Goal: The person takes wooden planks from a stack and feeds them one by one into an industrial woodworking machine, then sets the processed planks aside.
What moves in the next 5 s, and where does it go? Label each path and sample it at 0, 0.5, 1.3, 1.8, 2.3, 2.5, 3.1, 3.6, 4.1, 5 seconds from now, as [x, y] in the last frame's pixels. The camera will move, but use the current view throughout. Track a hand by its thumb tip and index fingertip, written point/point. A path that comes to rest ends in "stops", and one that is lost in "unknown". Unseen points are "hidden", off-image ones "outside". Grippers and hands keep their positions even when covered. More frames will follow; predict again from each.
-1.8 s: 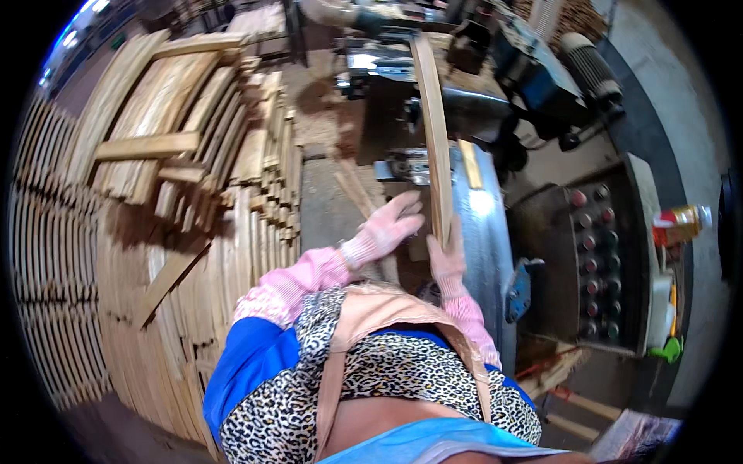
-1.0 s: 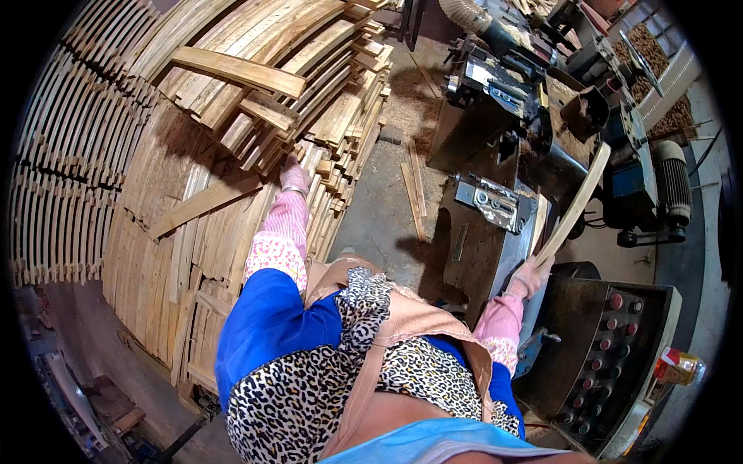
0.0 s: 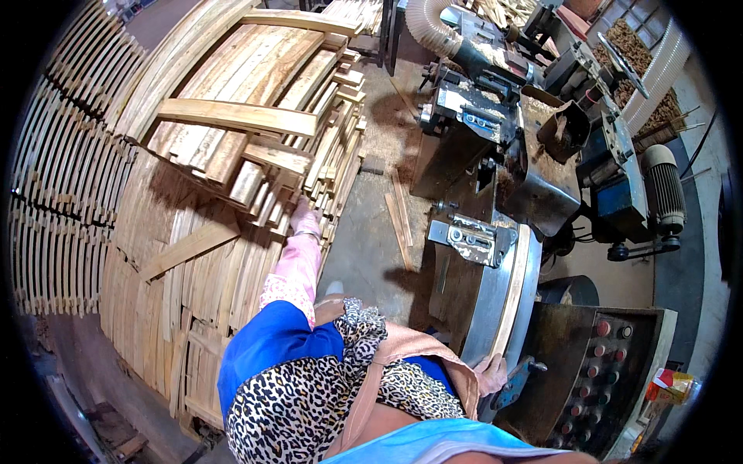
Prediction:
curved wooden plank: [514, 292] [522, 257] hidden hidden hidden hidden hidden hidden hidden hidden
curved wooden plank: [322, 157] [349, 177] [250, 66] [505, 295] [554, 245] [544, 259] [512, 295] [523, 263] hidden hidden
curved wooden plank: hidden hidden hidden hidden hidden [173, 54] [164, 70] [198, 98] [504, 265] [529, 277]
curved wooden plank: hidden hidden hidden hidden hidden hidden [225, 61] [362, 88] [362, 88] [464, 155]
curved wooden plank: hidden hidden hidden hidden hidden hidden [155, 85] [136, 210] stops
curved wooden plank: hidden hidden hidden hidden hidden hidden [185, 75] [194, 85] [216, 110] [216, 110]
curved wooden plank: hidden hidden hidden hidden hidden hidden [197, 73] [250, 80] stops
curved wooden plank: hidden hidden hidden hidden hidden hidden [207, 69] [273, 67] stops
curved wooden plank: hidden hidden hidden hidden hidden hidden [215, 65] [295, 58] stops
left hand: [321, 208]/[316, 209] [364, 194]/[363, 196] [249, 127]/[249, 127] [396, 303]/[405, 275] [305, 86]/[289, 48] [210, 49]/[180, 37] [182, 88]/[163, 92] [228, 107]/[219, 96] [395, 214]/[390, 191] [440, 294]/[441, 270]
right hand: [488, 359]/[500, 354] [511, 292]/[520, 289] [421, 266]/[426, 248] [459, 372]/[484, 365] [509, 308]/[530, 306] [501, 321]/[518, 318] [487, 360]/[497, 356] [501, 289]/[509, 282] [472, 343]/[497, 329] [457, 248]/[462, 218]

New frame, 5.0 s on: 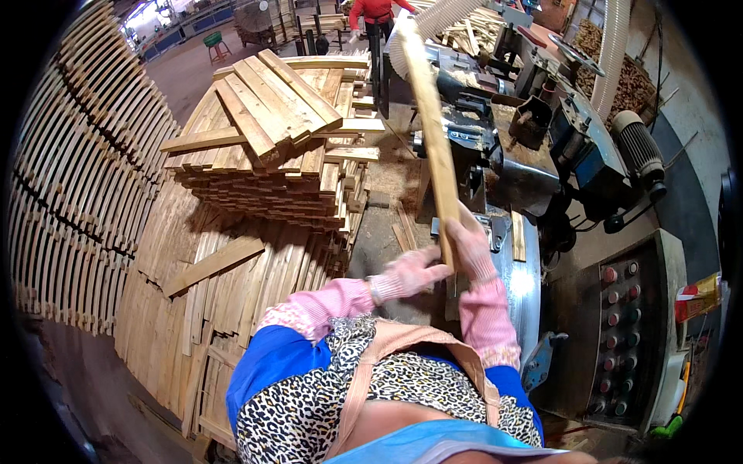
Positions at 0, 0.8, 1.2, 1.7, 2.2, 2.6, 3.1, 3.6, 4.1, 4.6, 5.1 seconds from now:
curved wooden plank: [434, 139] [526, 265] [521, 235] hidden hidden hidden hidden hidden hidden hidden hidden
curved wooden plank: [243, 118] [276, 111] [473, 188] [536, 245] [517, 297] [518, 268] [523, 245] hidden hidden hidden hidden
curved wooden plank: [257, 109] [257, 109] [257, 109] [257, 109] [263, 111] [250, 97] [452, 168] [522, 293] [522, 261] [510, 275] [528, 251]
curved wooden plank: [272, 101] [272, 101] [272, 101] [272, 101] [272, 101] [272, 101] [272, 101] [272, 101] [272, 101] [242, 99] [489, 212]
left hand: [443, 267]/[441, 248] [323, 177]/[326, 179] [435, 304]/[440, 278] [369, 200]/[357, 171] [265, 94]/[251, 94] [247, 89]/[240, 92] [464, 203]/[439, 179] [387, 235]/[381, 221] [305, 85]/[285, 78] [232, 91]/[230, 101] [446, 196]/[441, 178]
right hand: [448, 221]/[450, 200] [507, 268]/[512, 263] [461, 297]/[490, 279] [511, 318]/[532, 314] [492, 387]/[507, 381] [504, 326]/[513, 323] [458, 274]/[482, 251] [495, 367]/[514, 361] [501, 337]/[519, 331] [484, 331]/[499, 325] [448, 265]/[470, 244]

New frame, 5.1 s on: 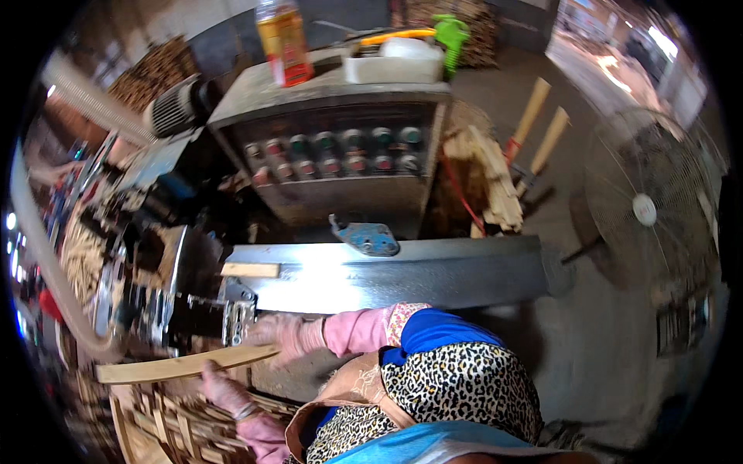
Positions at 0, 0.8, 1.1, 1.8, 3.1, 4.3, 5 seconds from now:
curved wooden plank: [189, 365] [227, 240] [296, 273] [255, 271] hidden hidden hidden
curved wooden plank: outside outside outside hidden [274, 269] [229, 282] hidden
curved wooden plank: outside outside outside outside outside [223, 340] [214, 261]
left hand: [205, 360]/[193, 358] [168, 400]/[157, 402] [137, 443]/[132, 450] [157, 385]/[156, 403] [125, 432]/[116, 446] [302, 316]/[283, 308] [216, 391]/[192, 388]
right hand: [268, 358]/[246, 334] [299, 268]/[291, 250] [369, 286]/[360, 272] [293, 289]/[285, 271] [349, 290]/[342, 274] [345, 305]/[331, 292] [293, 267]/[284, 251]

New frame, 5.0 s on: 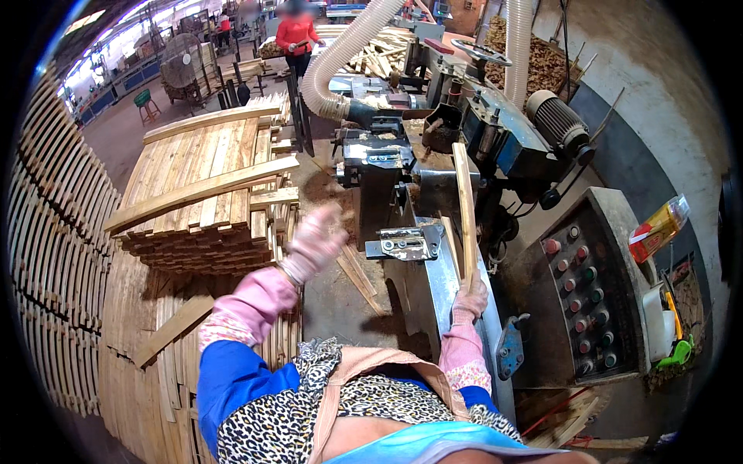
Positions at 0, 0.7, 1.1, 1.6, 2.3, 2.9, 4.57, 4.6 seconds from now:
curved wooden plank: [467, 215] [462, 272] [454, 249] hidden hidden hidden hidden hidden
curved wooden plank: [201, 189] [229, 165] [348, 170] [471, 346] [473, 268] [468, 296] hidden hidden
curved wooden plank: [246, 151] [246, 151] [246, 151] [246, 151] [246, 151] [251, 140] [461, 231] [463, 240]
left hand: [343, 233]/[339, 207] [226, 177]/[226, 161] [347, 143]/[348, 139] [420, 302]/[420, 291] [321, 163]/[313, 157] [246, 165]/[239, 156] [279, 169]/[271, 156] [257, 161]/[247, 153]
right hand: [463, 283]/[476, 272] [470, 325]/[479, 314] [386, 290]/[396, 256] [461, 431]/[478, 418] [462, 357]/[481, 346] [476, 377]/[489, 368] [466, 304]/[478, 293] [464, 311]/[476, 301]

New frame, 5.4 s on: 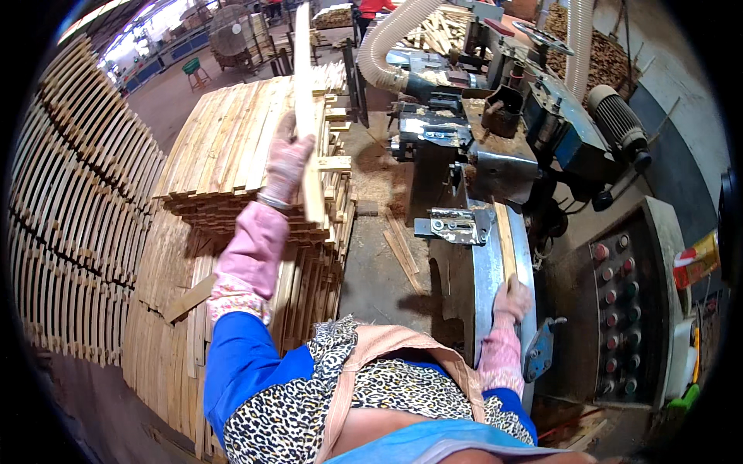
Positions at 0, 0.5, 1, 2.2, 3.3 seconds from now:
curved wooden plank: [305, 114] [500, 238] [534, 218] [511, 262] hidden
left hand: [315, 136]/[296, 111] [455, 280]/[458, 257] [470, 408]/[508, 402] [454, 316]/[465, 305] [389, 297]/[387, 295]
right hand: [506, 284]/[512, 283] [477, 343]/[500, 326] [507, 318]/[524, 309] [499, 320]/[503, 315] [690, 239]/[715, 246]

